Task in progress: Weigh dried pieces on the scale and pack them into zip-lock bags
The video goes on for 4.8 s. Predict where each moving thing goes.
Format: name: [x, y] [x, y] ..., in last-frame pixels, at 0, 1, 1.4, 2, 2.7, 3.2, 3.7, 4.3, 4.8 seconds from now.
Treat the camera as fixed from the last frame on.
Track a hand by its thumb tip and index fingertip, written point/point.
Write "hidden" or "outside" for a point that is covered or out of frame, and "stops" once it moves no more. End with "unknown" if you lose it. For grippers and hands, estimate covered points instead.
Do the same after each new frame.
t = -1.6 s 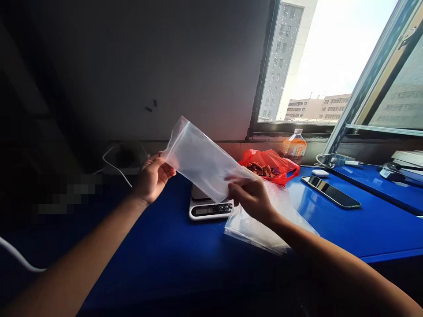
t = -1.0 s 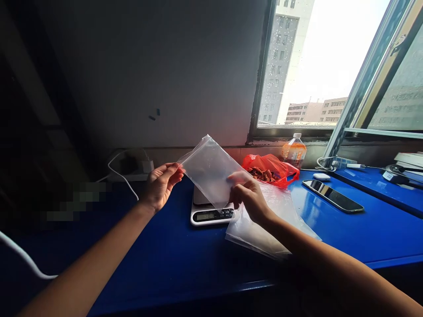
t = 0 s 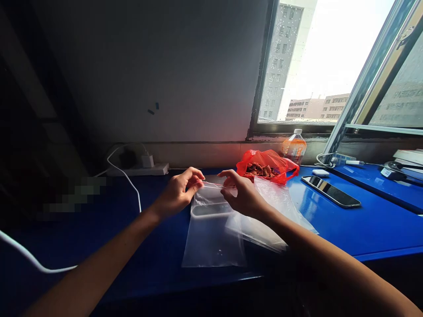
clear zip-lock bag: [213, 225] [226, 246] [221, 242] [178, 189] [283, 175] [273, 199] stops
stack of clear zip-lock bags: [270, 217] [270, 217] [270, 217] [270, 217] [270, 217] [270, 217] [264, 209] [276, 212] [271, 209]
left hand: [203, 185]/[203, 182] [212, 196]/[211, 205] [203, 192]/[203, 202] [159, 153]/[156, 162] [191, 181]/[195, 185] [220, 219]/[233, 213] unknown
right hand: [223, 193]/[217, 180] [218, 197]/[214, 187] [220, 192]/[222, 181] [264, 156]/[266, 150] [285, 160]/[288, 164] [289, 192]/[294, 195] [280, 206]/[283, 199] [319, 188]/[327, 196] [279, 192]/[283, 190]

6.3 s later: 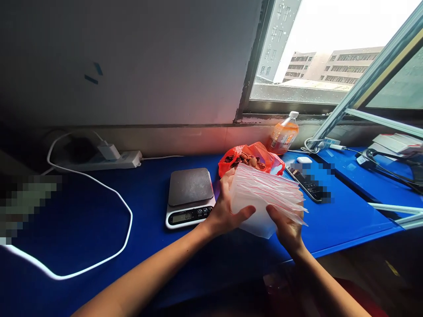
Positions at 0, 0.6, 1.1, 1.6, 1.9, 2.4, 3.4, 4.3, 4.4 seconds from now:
clear zip-lock bag: [263, 210] [261, 233] [263, 208] [264, 211] [263, 212] [258, 213] stops
stack of clear zip-lock bags: [266, 201] [263, 242] [263, 211] [265, 213] [263, 214] [257, 216] stops
left hand: [258, 209]/[240, 174] [254, 224]/[240, 207] [247, 209]/[229, 196] [267, 224]/[239, 197] [261, 233]/[240, 199] [213, 246]/[211, 225] [216, 249]/[224, 241] [196, 254]/[208, 254] [196, 255]/[209, 255]
right hand: [266, 206]/[279, 186] [261, 209]/[260, 212] [273, 179]/[265, 179] [281, 187]/[266, 182] [283, 185]/[266, 180] [279, 189]/[266, 182] [268, 171]/[267, 165] [256, 157]/[257, 154] [254, 161]/[257, 166]

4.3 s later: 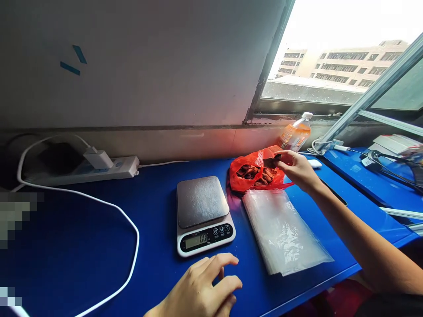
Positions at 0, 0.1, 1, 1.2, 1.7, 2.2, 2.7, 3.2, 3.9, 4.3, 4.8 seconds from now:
curled tan dried piece: [272, 162] [272, 168] [203, 194] stops
dark rounded dried piece: hidden hidden hidden hidden hidden hidden [232, 202] [220, 200] stops
left hand: [222, 289]/[238, 289] [223, 291]/[240, 291] [227, 300]/[243, 296] [230, 295]/[244, 291] [231, 297]/[241, 295] [231, 297]/[240, 296] [232, 302]/[240, 300] [232, 308]/[239, 306] [176, 216]/[179, 210] [194, 218]/[187, 201] [191, 216]/[184, 201]
right hand: [273, 162]/[272, 159] [274, 169]/[276, 173] [275, 172]/[274, 172] [260, 180]/[262, 177] [261, 177]/[263, 173] [267, 173]/[268, 175] [225, 210]/[227, 210] [228, 196]/[221, 184] [304, 162]/[307, 152] [304, 171]/[301, 161] [282, 188]/[278, 185]

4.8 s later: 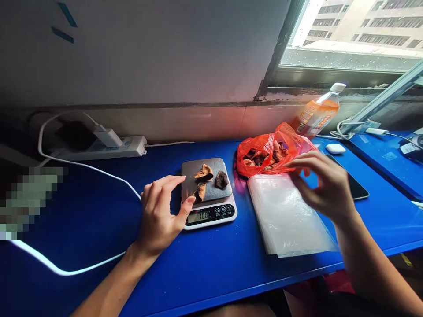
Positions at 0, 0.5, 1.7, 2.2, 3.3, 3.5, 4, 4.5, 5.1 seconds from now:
clear zip-lock bag: [288, 215] [288, 215] outside [135, 257] [144, 251] [143, 256] [144, 244] [127, 251] [120, 252]
left hand: [190, 194]/[184, 179] [180, 193]/[181, 183] [182, 252]/[169, 262] [183, 234]/[168, 237] [175, 236]/[168, 243] [164, 242]/[163, 251] [185, 272]/[186, 236] [175, 263]/[166, 234] [161, 266]/[176, 238]
right hand: [290, 172]/[285, 169] [268, 186]/[260, 178] [188, 236]/[184, 218] [169, 249]/[177, 227] [184, 241]/[181, 247] [185, 245]/[175, 242] [177, 275]/[177, 215] [178, 250]/[170, 252] [178, 263]/[162, 263]

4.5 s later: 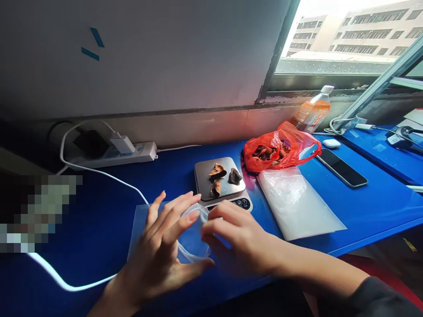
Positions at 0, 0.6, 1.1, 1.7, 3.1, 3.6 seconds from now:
clear zip-lock bag: [165, 236] [157, 239] [163, 231] [161, 231] [175, 240] [193, 230]
left hand: [206, 249]/[201, 216] [192, 254]/[206, 224] [194, 245]/[185, 197] [197, 242]/[190, 193] [185, 196]/[188, 177] [179, 183]/[176, 171]
right hand: [210, 234]/[204, 235] [209, 248]/[195, 249] [221, 194]/[216, 195] [216, 179]/[215, 161] [188, 204]/[206, 208] [217, 190]/[212, 175]

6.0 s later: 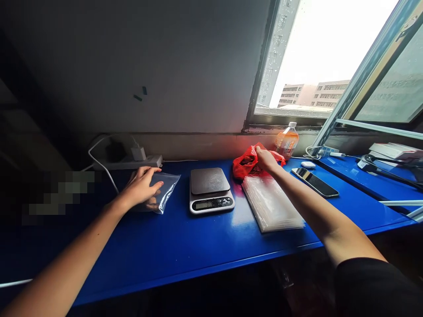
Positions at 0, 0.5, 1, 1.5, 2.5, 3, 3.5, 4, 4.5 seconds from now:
clear zip-lock bag: [155, 192] [154, 192] [158, 194] [158, 194] [158, 194] [155, 193] [145, 191] [148, 186] [148, 186]
clear zip-lock bag: hidden hidden hidden hidden hidden [275, 204] [275, 204] [276, 203] [207, 232]
handful of brown dried pieces: hidden hidden [270, 153] [200, 180] [209, 177] stops
left hand: [162, 181]/[161, 172] [159, 184]/[160, 178] [161, 185]/[162, 179] [162, 185]/[163, 180] [179, 167]/[180, 163] [167, 184]/[168, 178] [160, 179]/[160, 172] [162, 180]/[162, 174] [199, 200]/[204, 186]
right hand: [258, 159]/[256, 154] [251, 159]/[252, 160] [274, 150]/[272, 150] [206, 178]/[202, 180] [265, 168]/[259, 167] [264, 182]/[262, 182] [266, 180]/[266, 182] [265, 179]/[266, 182] [210, 195]/[206, 201]

